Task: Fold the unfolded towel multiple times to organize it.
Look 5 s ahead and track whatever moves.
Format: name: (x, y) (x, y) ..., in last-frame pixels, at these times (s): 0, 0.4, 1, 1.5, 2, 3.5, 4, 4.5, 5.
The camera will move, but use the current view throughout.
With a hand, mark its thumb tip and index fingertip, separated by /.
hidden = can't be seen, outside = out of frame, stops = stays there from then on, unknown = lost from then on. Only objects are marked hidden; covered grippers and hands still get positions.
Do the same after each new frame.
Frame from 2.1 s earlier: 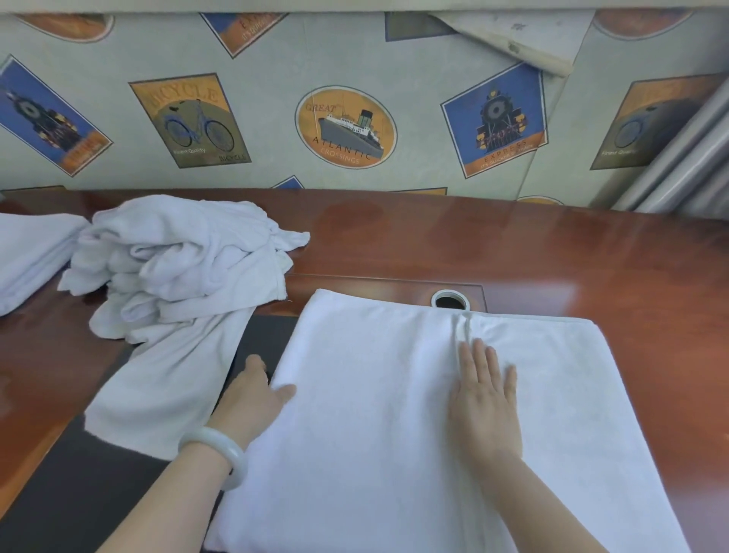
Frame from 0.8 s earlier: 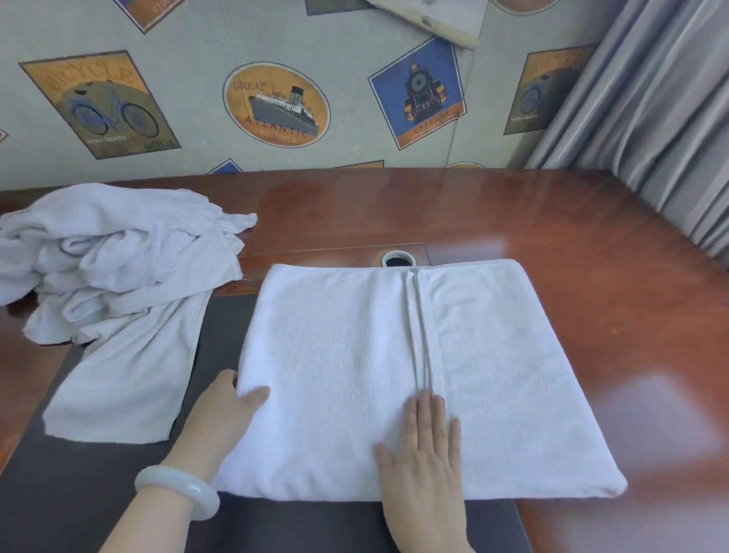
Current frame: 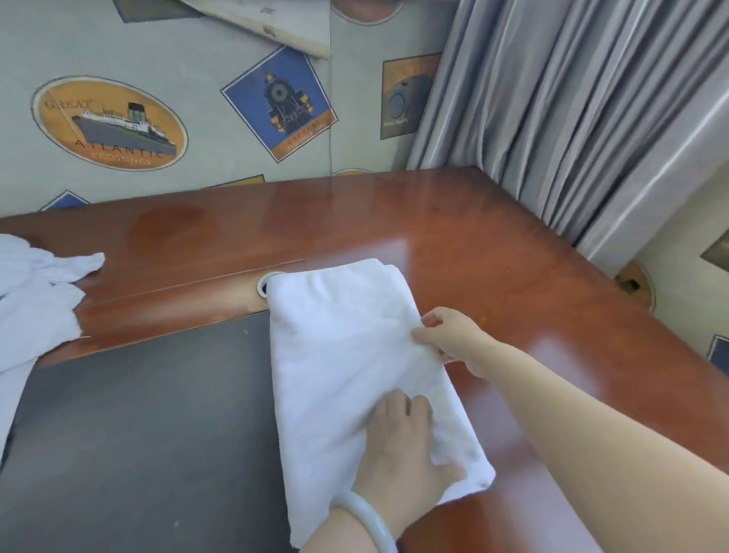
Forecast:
white towel: (359, 382) (359, 375) (365, 376) (366, 370) (370, 375) (242, 453) (242, 443) (235, 446) (243, 444)
left hand: (469, 473)/(430, 437) (463, 433)/(455, 425) (488, 460)/(478, 440) (477, 477)/(488, 437) (475, 466)/(486, 425) (98, 410)/(94, 395) (99, 389)/(64, 425) (72, 378)/(47, 421) (67, 391)/(50, 420)
right hand: (413, 334)/(419, 325) (408, 330)/(414, 323) (419, 339)/(422, 328) (403, 308)/(412, 312) (409, 286)/(417, 289) (329, 333)/(334, 331) (330, 315)/(333, 331) (331, 308)/(340, 319) (333, 310)/(348, 322)

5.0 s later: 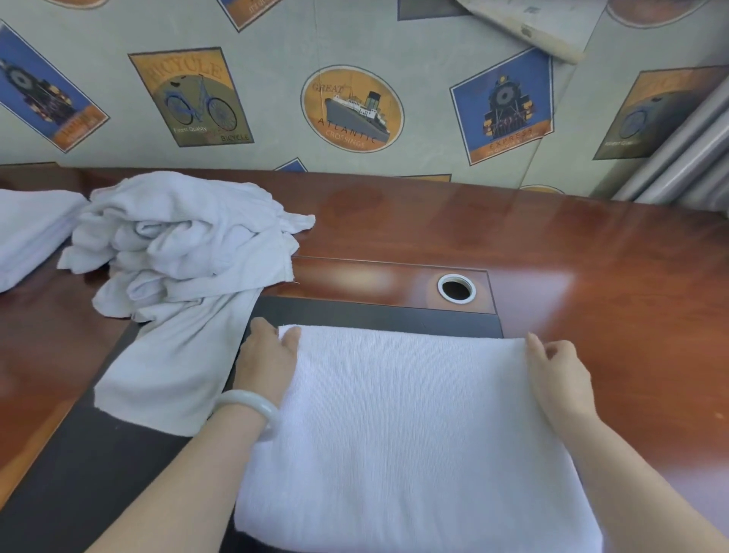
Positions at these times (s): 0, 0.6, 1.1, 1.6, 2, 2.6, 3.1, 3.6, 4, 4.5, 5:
white towel: (412, 433) (409, 436) (410, 443) (410, 445) (406, 442) (395, 435) (395, 434) (421, 445) (425, 445) (395, 436) (406, 446)
left hand: (290, 325)/(275, 343) (277, 372)/(261, 408) (271, 458)/(255, 491) (265, 454)/(250, 495) (260, 450)/(244, 468) (518, 441)/(513, 391) (523, 444)/(531, 394) (310, 448)/(283, 417) (261, 470)/(246, 532) (239, 468)/(226, 534) (358, 400)/(352, 364)
right hand: (531, 337)/(538, 354) (557, 425)/(561, 453) (573, 485)/(574, 518) (583, 490)/outside (596, 504)/(590, 540) (575, 471)/(579, 510) (527, 346)/(526, 357) (438, 456)/(440, 402) (303, 432)/(302, 389) (277, 366)/(286, 331) (376, 379)/(386, 337)

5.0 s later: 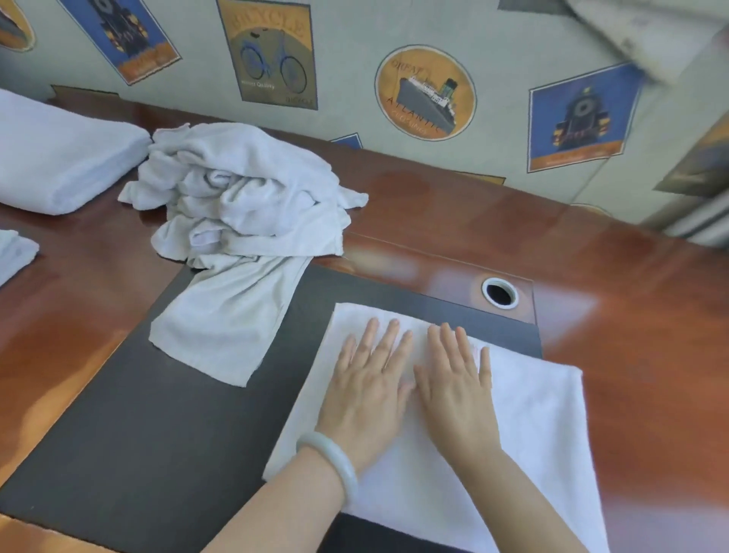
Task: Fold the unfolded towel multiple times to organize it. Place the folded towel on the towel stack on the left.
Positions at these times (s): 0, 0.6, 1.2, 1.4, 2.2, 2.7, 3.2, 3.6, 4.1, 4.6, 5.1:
white towel: (444, 433) (413, 428) (416, 421) (418, 419) (425, 418) (279, 333) outside outside outside outside outside
left hand: (403, 382)/(397, 347) (393, 353)/(386, 313) (388, 415)/(387, 364) (390, 416)/(389, 362) (352, 374)/(351, 384) (31, 276)/(62, 282) outside outside outside outside outside
right hand: (427, 366)/(435, 328) (532, 389)/(551, 359) (537, 463)/(544, 417) (538, 465)/(545, 418) (572, 422)/(568, 415) (386, 273)/(397, 258) outside outside outside outside outside

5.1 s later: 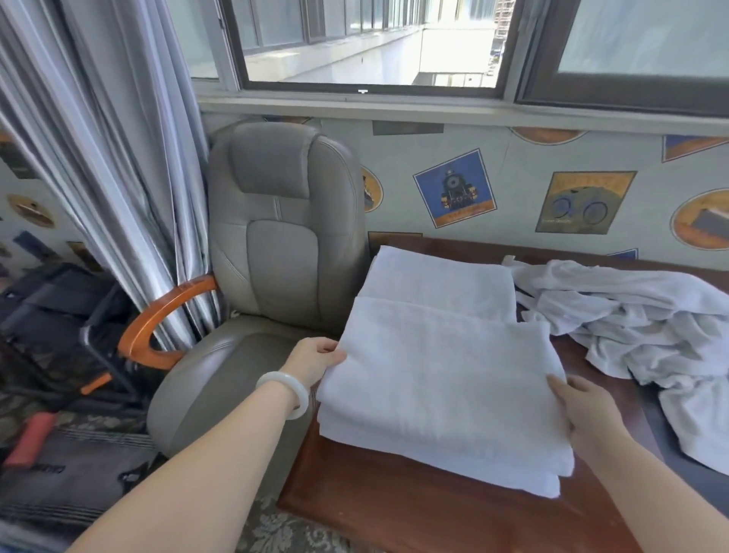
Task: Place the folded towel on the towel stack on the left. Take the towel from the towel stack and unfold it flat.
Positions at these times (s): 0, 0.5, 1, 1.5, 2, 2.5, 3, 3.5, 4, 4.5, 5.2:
white towel: (447, 382) (441, 385) (437, 393) (433, 403) (429, 406) (405, 367) stops
white towel: (632, 294) (632, 294) (632, 294) (632, 294) (632, 294) (632, 294) (632, 294) (621, 284) outside outside outside
left hand: (344, 353)/(348, 352) (344, 358)/(339, 366) (398, 366)/(395, 333) (406, 338)/(394, 310) (403, 339)/(393, 312) (556, 366)/(548, 330) outside/(704, 315) (662, 288)/(658, 297) outside outside outside
right hand: (548, 380)/(543, 385) (546, 394)/(541, 409) (488, 390)/(493, 354) (492, 356)/(498, 330) (488, 354)/(497, 332) (604, 360)/(612, 333) outside (714, 306)/(709, 284) outside outside outside

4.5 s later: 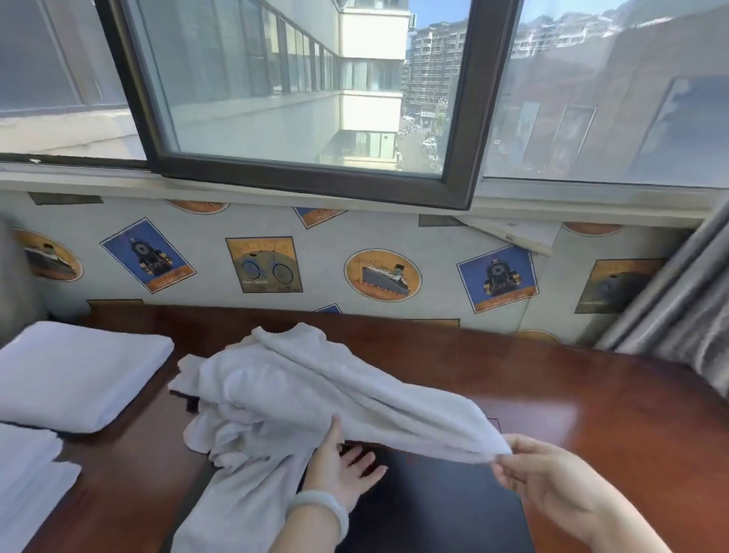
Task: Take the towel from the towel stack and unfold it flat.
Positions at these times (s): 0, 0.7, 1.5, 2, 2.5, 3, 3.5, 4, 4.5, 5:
white towel: (336, 393) (323, 397) (422, 362) (420, 389) (444, 472) (452, 497) (453, 393) (445, 511) (423, 519) (420, 501)
left hand: (345, 414)/(360, 435) (380, 457)/(386, 438) (297, 390)/(290, 362) (430, 427)/(429, 424) (439, 548)/(425, 547) (338, 520)/(344, 515) (320, 313)/(348, 299) (389, 401)/(388, 401) outside (387, 521)/(390, 519)
right hand: (503, 481)/(490, 465) (382, 426)/(385, 421) (422, 371)/(421, 368) (456, 442)/(453, 433) (491, 550)/(506, 536) outside (689, 369)/(667, 364) (531, 431)/(528, 429) outside outside

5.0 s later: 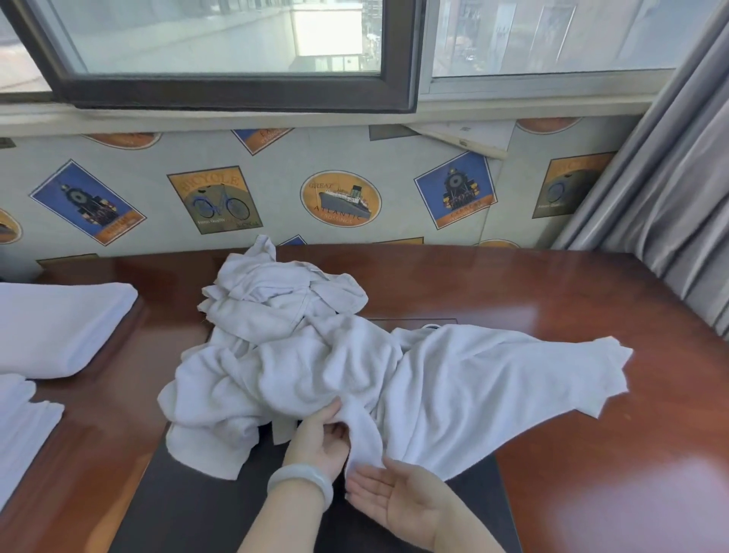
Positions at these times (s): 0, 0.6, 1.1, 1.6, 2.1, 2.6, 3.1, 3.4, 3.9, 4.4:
white towel: (382, 388) (389, 375) (406, 343) (383, 373) (357, 374) (370, 367) (399, 346) (446, 323) (456, 352) (464, 342)
left hand: (346, 401)/(350, 400) (269, 349)/(280, 345) (364, 335)/(376, 338) (342, 388)/(362, 391) (304, 382)/(303, 386) (330, 346)/(310, 357) (358, 314)/(359, 310) (425, 297)/(423, 299) (437, 311)/(464, 321) (462, 322)/(471, 293)
right hand: (375, 467)/(352, 490) (476, 367)/(473, 362) (401, 375)/(362, 352) (443, 362)/(430, 359) (403, 343)/(396, 344) (407, 321)/(400, 322) (419, 306)/(421, 307) (459, 310)/(459, 305) (479, 343)/(477, 339) (472, 324)/(471, 324)

